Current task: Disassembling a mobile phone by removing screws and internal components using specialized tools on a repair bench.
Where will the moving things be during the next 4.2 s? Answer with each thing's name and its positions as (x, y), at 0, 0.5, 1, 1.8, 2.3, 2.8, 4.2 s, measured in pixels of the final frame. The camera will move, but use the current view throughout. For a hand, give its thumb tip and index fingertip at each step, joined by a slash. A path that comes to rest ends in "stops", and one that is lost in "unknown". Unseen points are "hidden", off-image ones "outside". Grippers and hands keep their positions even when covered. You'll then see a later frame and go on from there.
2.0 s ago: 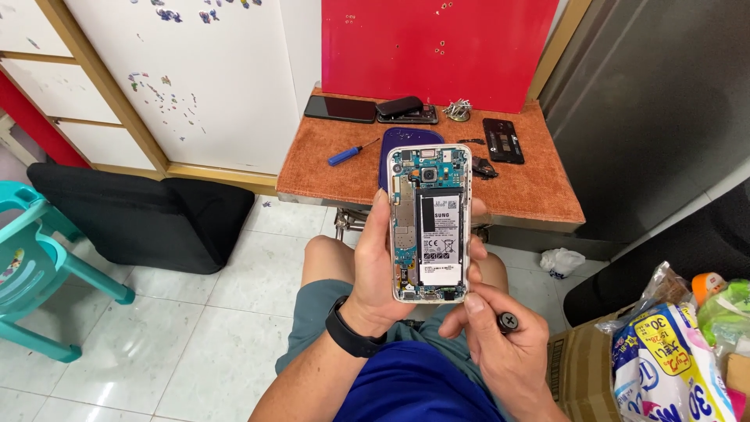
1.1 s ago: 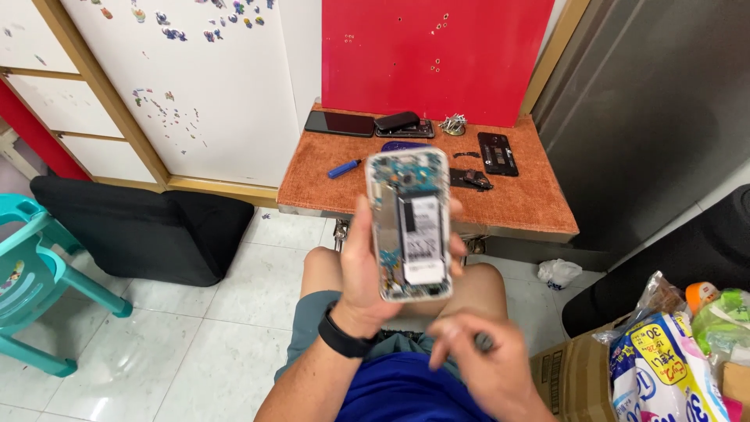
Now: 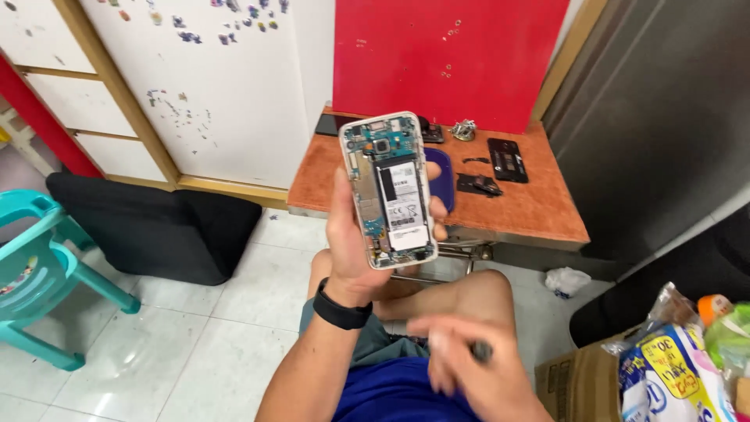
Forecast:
opened white smartphone: (389, 190) (382, 199) (377, 203) (325, 178) (368, 139) (374, 155) (382, 159)
black precision screwdriver: (479, 351) (457, 302) (443, 318) (480, 244) (476, 133) (465, 146) (454, 158)
left hand: (340, 170)/(431, 163) (332, 182)/(427, 178) (334, 180)/(422, 192) (297, 162)/(330, 142) (349, 122)/(379, 125) (353, 139)/(386, 147) (361, 141)/(394, 144)
right hand: (432, 329)/(409, 331) (421, 274)/(421, 320) (406, 288)/(413, 326) (482, 217)/(467, 207) (473, 131)/(477, 131) (460, 151)/(464, 144) (459, 156)/(459, 156)

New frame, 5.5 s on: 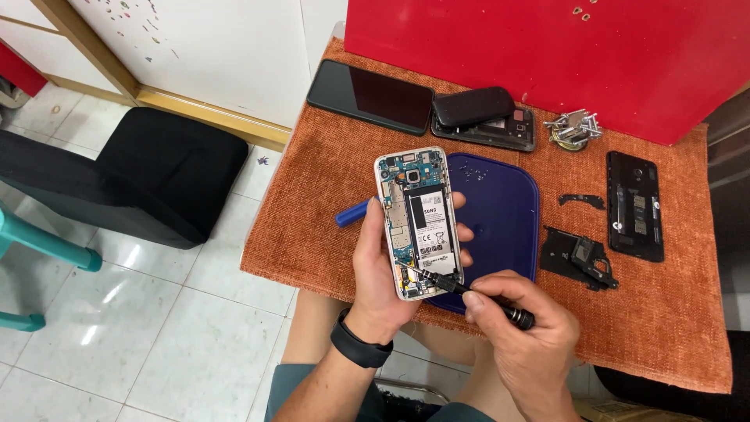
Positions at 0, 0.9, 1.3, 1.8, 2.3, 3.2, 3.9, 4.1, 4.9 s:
opened white smartphone: (420, 223) (419, 223) (419, 222) (420, 224) (416, 225) (410, 178) (388, 151) (389, 152) (378, 152)
black precision screwdriver: (466, 292) (464, 290) (464, 292) (471, 301) (448, 293) hidden hidden hidden hidden
left hand: (374, 201)/(449, 191) (374, 201)/(449, 191) (373, 201)/(453, 193) (377, 206)/(454, 197) (374, 204)/(456, 201) (397, 202)/(459, 201) (351, 211)/(388, 213) (346, 218)/(382, 221) (335, 223)/(367, 225)
right hand: (469, 296)/(474, 291) (464, 295)/(470, 288) (461, 293)/(469, 291) (456, 294)/(466, 301) (415, 288)/(432, 254) (450, 219)/(445, 225) (443, 211)/(443, 201) (450, 206)/(444, 179) (449, 199)/(424, 177)

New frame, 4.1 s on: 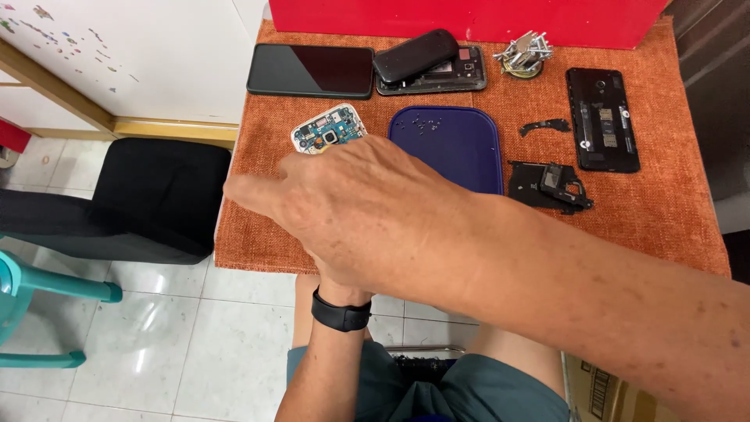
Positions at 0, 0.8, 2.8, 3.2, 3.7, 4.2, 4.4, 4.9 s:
opened white smartphone: (332, 135) (322, 137) (332, 142) (402, 149) (458, 118) (509, 127) (515, 121) (519, 111)
black precision screwdriver: hidden hidden hidden (453, 162) (503, 181) (545, 188) (544, 191) (529, 190)
left hand: (305, 211)/(341, 206) (296, 218)/(328, 213) (301, 177)/(341, 177) (362, 119)/(410, 120) (402, 87)/(442, 101) (431, 94)/(486, 100) (434, 88)/(497, 97) (439, 86)/(500, 91)
right hand: (383, 178)/(366, 152) (378, 171)/(347, 155) (334, 202)/(285, 183) (442, 137)/(439, 105) (503, 188)/(517, 143) (543, 185)/(569, 149) (542, 186)/(570, 149) (519, 186)/(555, 147)

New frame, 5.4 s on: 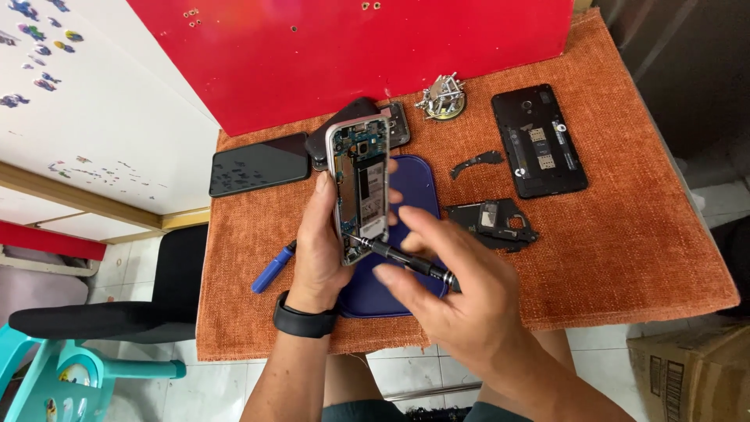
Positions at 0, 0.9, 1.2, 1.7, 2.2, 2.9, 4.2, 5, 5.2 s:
opened white smartphone: (360, 190) (352, 194) (348, 193) (346, 192) (327, 215) (382, 263) stops
black precision screwdriver: (403, 258) (405, 254) (404, 253) (402, 257) (446, 233) (394, 246) hidden hidden hidden
left hand: (325, 178)/(374, 156) (322, 185)/(363, 159) (318, 185)/(356, 159) (317, 185)/(356, 156) (286, 199)/(336, 176) (320, 263)/(331, 240) (364, 329)/(346, 275) (362, 331)/(346, 275) (368, 330)/(347, 277)
right hand: (393, 256)/(407, 215) (397, 257)/(415, 214) (397, 259)/(411, 218) (396, 259)/(402, 231) (442, 253)/(447, 228) (386, 232)/(389, 207) (306, 245)/(296, 260) (311, 244)/(296, 264) (316, 257)/(282, 274)

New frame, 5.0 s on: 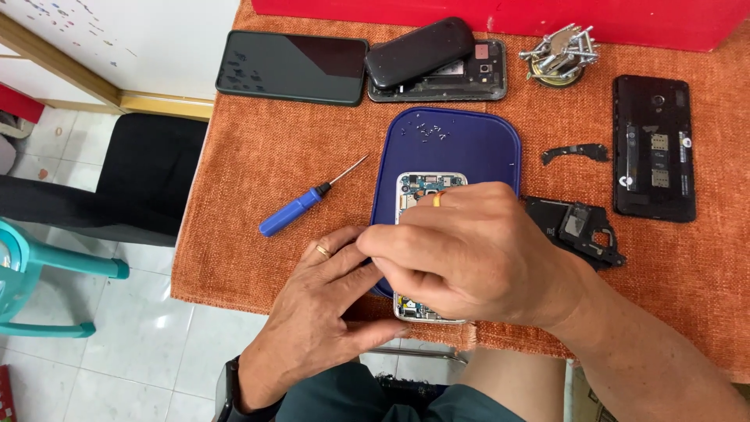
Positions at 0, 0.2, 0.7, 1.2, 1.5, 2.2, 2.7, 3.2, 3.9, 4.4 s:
left hand: (406, 329)/(398, 255) (412, 329)/(397, 258) (409, 335)/(401, 268) (407, 339)/(400, 280) (406, 344)/(398, 284) (406, 341)/(395, 282) (406, 341)/(401, 276) (405, 338)/(401, 274) (458, 155)/(437, 152) (436, 128)/(432, 120)
right hand: (396, 220)/(374, 245) (399, 241)/(356, 257) (369, 256)/(334, 231) (377, 278)/(338, 264) (383, 266)/(340, 226) (385, 280)/(320, 230) (404, 282)/(343, 249) (408, 286)/(343, 243) (535, 118)/(501, 56) (749, 368)/(718, 308)

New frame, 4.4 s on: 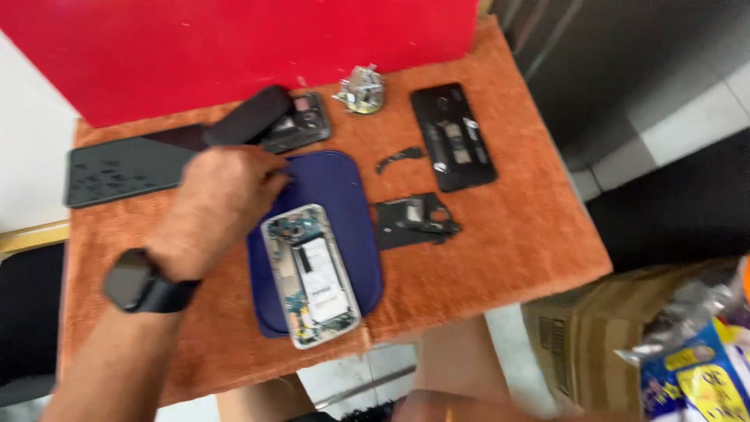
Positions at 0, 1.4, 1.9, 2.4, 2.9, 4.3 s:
black L-shaped speaker module: (427, 218) (454, 415) outside outside outside outside
left hand: (284, 179)/(280, 173) outside outside outside outside outside
right hand: (456, 291)/(430, 256) outside outside outside unknown

